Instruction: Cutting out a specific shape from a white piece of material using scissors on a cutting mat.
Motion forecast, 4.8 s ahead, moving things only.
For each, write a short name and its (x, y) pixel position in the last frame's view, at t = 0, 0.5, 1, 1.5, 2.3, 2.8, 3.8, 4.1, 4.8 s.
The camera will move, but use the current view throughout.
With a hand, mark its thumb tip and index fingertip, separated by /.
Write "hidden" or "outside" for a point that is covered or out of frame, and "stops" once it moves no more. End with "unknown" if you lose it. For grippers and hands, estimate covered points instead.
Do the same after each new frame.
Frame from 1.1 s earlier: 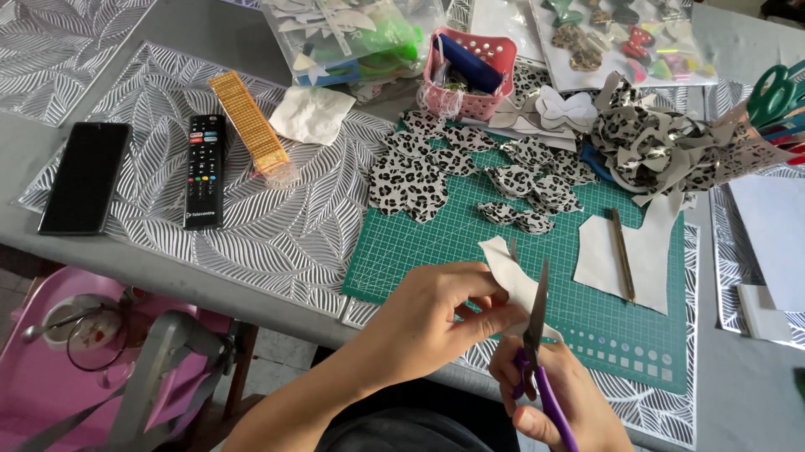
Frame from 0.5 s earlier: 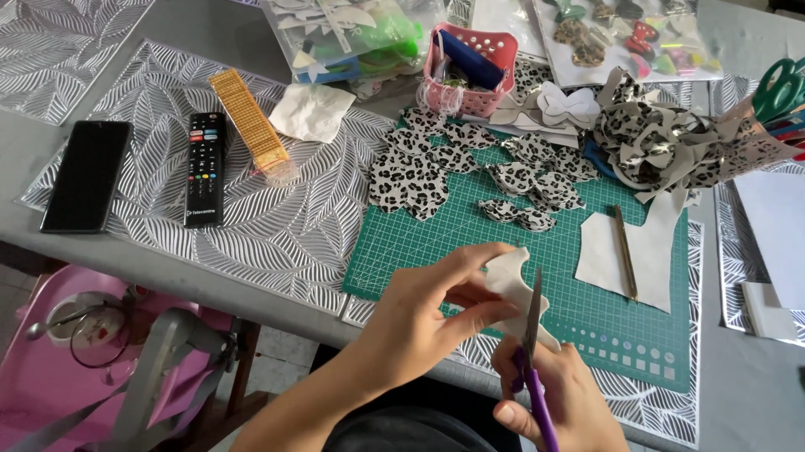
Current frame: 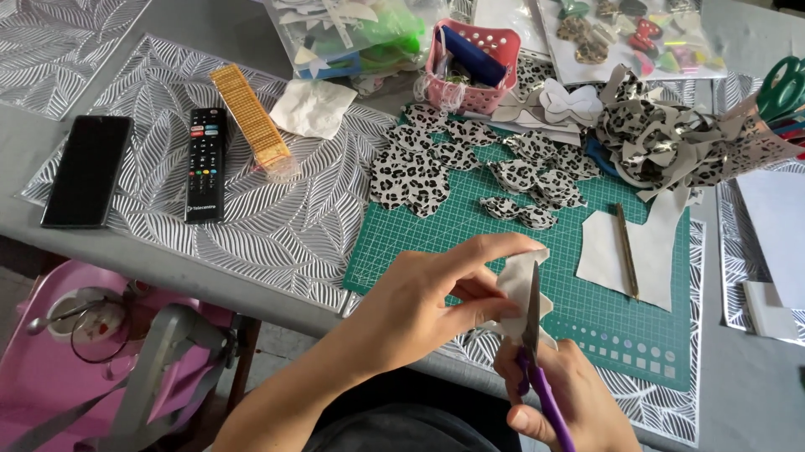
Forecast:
small white fabric piece: (522, 296) (525, 287) (535, 277) (539, 284) (538, 291) (525, 293) (522, 294) (519, 296) (526, 308)
left hand: (516, 321)/(532, 246) (511, 324)/(527, 236) (518, 305)/(522, 304) (520, 317)/(515, 312) (515, 323)/(516, 320) (515, 312)/(516, 312) (514, 316)/(520, 312) (512, 301)/(509, 298) (518, 310)/(515, 310)
right hand: (509, 414)/(512, 394) (509, 414)/(526, 404) (498, 400)/(515, 389) (513, 413)/(515, 392) (507, 413)/(534, 405) (503, 404)/(526, 395) (484, 396)/(503, 390) (484, 398)/(501, 391) (490, 404)/(487, 377)

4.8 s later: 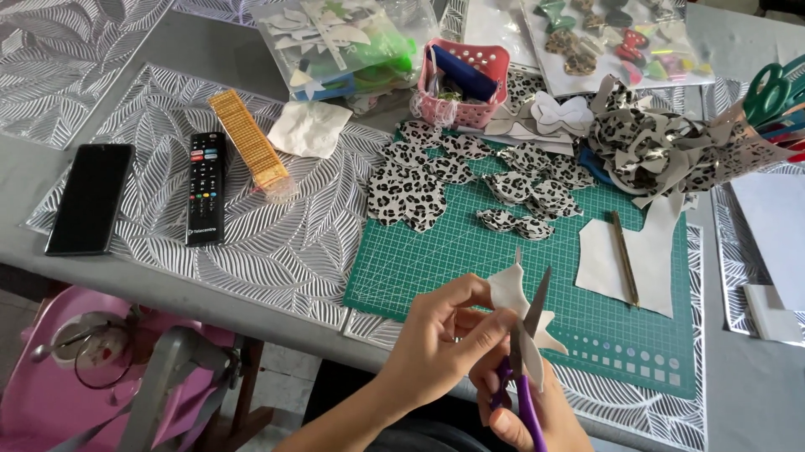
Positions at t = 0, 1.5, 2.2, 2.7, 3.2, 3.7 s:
small white fabric piece: (521, 319) (513, 321) (515, 326) (511, 329) stops
right hand: (488, 416)/(486, 389) (493, 418)/(510, 411) (499, 412)/(509, 408) (505, 421)/(494, 393) (504, 419)/(523, 410) (507, 420)/(532, 411)

